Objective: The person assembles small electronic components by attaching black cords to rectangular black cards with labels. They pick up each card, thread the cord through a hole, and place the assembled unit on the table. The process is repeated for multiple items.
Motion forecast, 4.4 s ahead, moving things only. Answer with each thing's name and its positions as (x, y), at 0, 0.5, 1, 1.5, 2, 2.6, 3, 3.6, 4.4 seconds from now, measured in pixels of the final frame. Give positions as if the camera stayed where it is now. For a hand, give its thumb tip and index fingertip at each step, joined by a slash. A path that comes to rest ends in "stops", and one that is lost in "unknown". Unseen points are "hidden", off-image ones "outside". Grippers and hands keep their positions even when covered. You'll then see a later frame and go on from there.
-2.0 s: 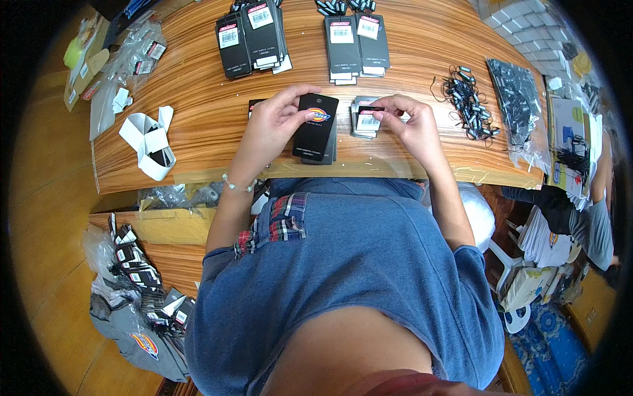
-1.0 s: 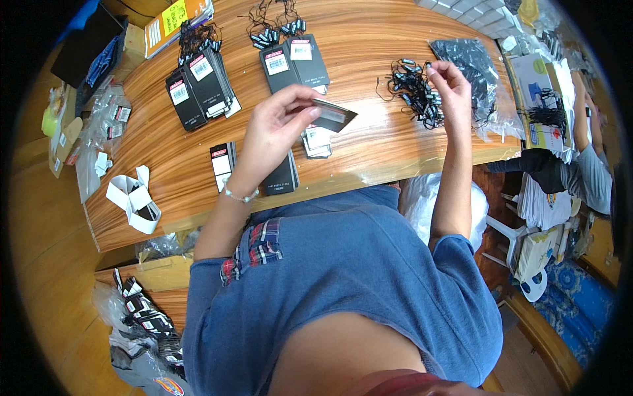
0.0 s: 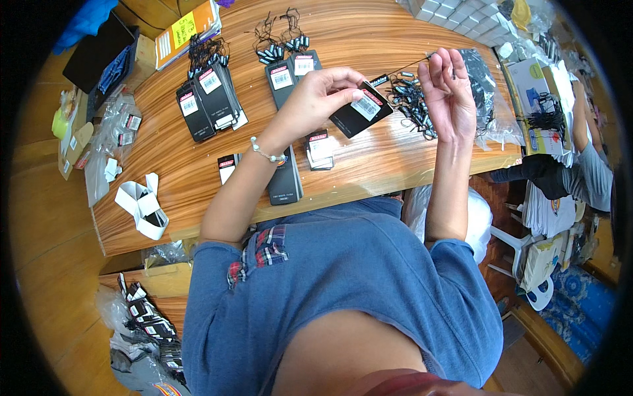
black logo hang tag: (359, 112) (348, 82) (347, 80) (347, 84) (357, 64) (355, 66) (346, 65) (342, 64) (327, 70)
small barcode tag: (367, 104) (353, 73) (353, 68) (355, 73) (358, 64) (356, 66) hidden hidden (331, 66)
black cord with plastic seal: (401, 69) (401, 58) (379, 99) (376, 104) (363, 104) (361, 105) (355, 103) (337, 106) (340, 104)
left hand: (363, 95)/(366, 88) (346, 73)/(346, 59) (347, 67)/(342, 53) (349, 72)/(347, 59) (349, 74)/(351, 62) (349, 74)/(353, 61) (341, 70)/(344, 58) (338, 73)/(339, 59) (333, 70)/(337, 61)
right hand: (456, 75)/(455, 53) (417, 53)/(411, 49) (367, 68)/(370, 70) (366, 71)/(371, 74) (365, 67)/(361, 73) (363, 71)/(361, 75) (358, 69)/(355, 72) (348, 71)/(353, 75) (345, 70)/(346, 72)

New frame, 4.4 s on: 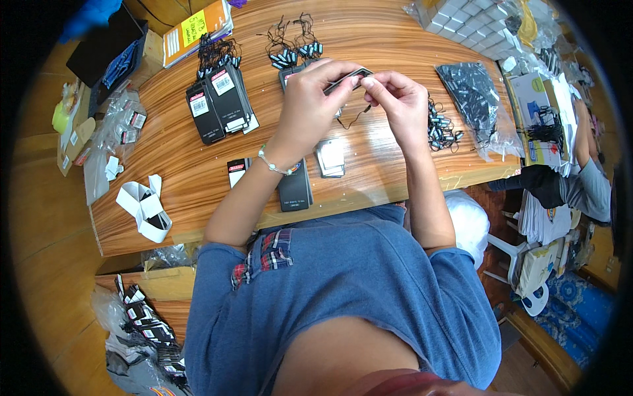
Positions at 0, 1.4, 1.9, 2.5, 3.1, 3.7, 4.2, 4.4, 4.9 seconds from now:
black logo hang tag: (346, 79) (331, 75) (381, 69) (361, 100) (360, 113) (343, 112) (358, 99) (345, 103) (343, 90)
small barcode tag: (350, 76) (334, 63) hidden hidden hidden hidden hidden hidden hidden
black cord with plastic seal: (356, 114) (356, 28) (394, 49) (388, 81) (352, 104) (350, 97) (357, 77) (350, 77) (359, 64)
long white label tag: (236, 173) (236, 173) (236, 173) (247, 167) (331, 103) (353, 59) (356, 54) (261, 51) hidden
left hand: (353, 80)/(356, 72) (332, 60)/(338, 40) (247, 153)/(245, 132) (243, 147)/(238, 131) (342, 79)/(338, 64) (344, 72)/(348, 60) (351, 59)/(350, 52) (344, 64)/(352, 54) (332, 65)/(340, 62)
right hand: (364, 80)/(363, 82) outside (424, 14)/(417, 7) (399, 53)/(395, 43) (357, 73)/(363, 70) (366, 57)/(370, 38) (362, 51)/(365, 35) (366, 46)/(353, 42) (398, 35)/(387, 37)

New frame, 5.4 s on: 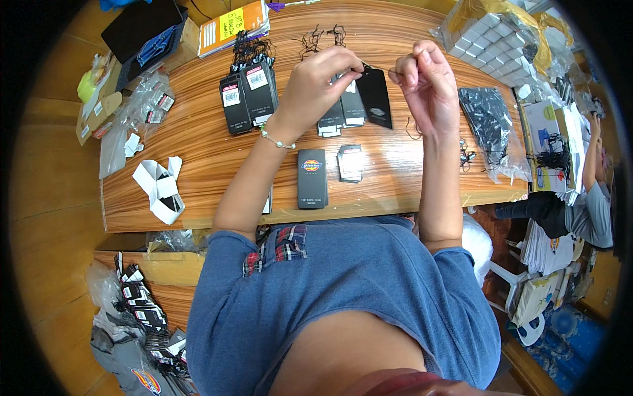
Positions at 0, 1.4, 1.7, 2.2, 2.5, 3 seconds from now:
black logo hang tag: (375, 97) hidden (380, 74) (353, 72) (344, 93) (348, 93)
black cord with plastic seal: (381, 69) hidden (398, 57) (407, 64) (405, 63) (362, 58)
long white label tag: hidden (405, 98) (373, 71) (372, 93) (370, 93) (352, 105)
left hand: (358, 76)/(361, 66) (373, 91)/(377, 69) (382, 87)/(376, 68) (372, 78)/(354, 57) (363, 69)/(355, 56) (351, 56)/(354, 44)
right hand: (427, 54)/(417, 52) (440, 49)/(432, 44) (439, 44)/(431, 39) (439, 47)/(433, 46) (442, 50)/(433, 43) (392, 64)/(386, 51)

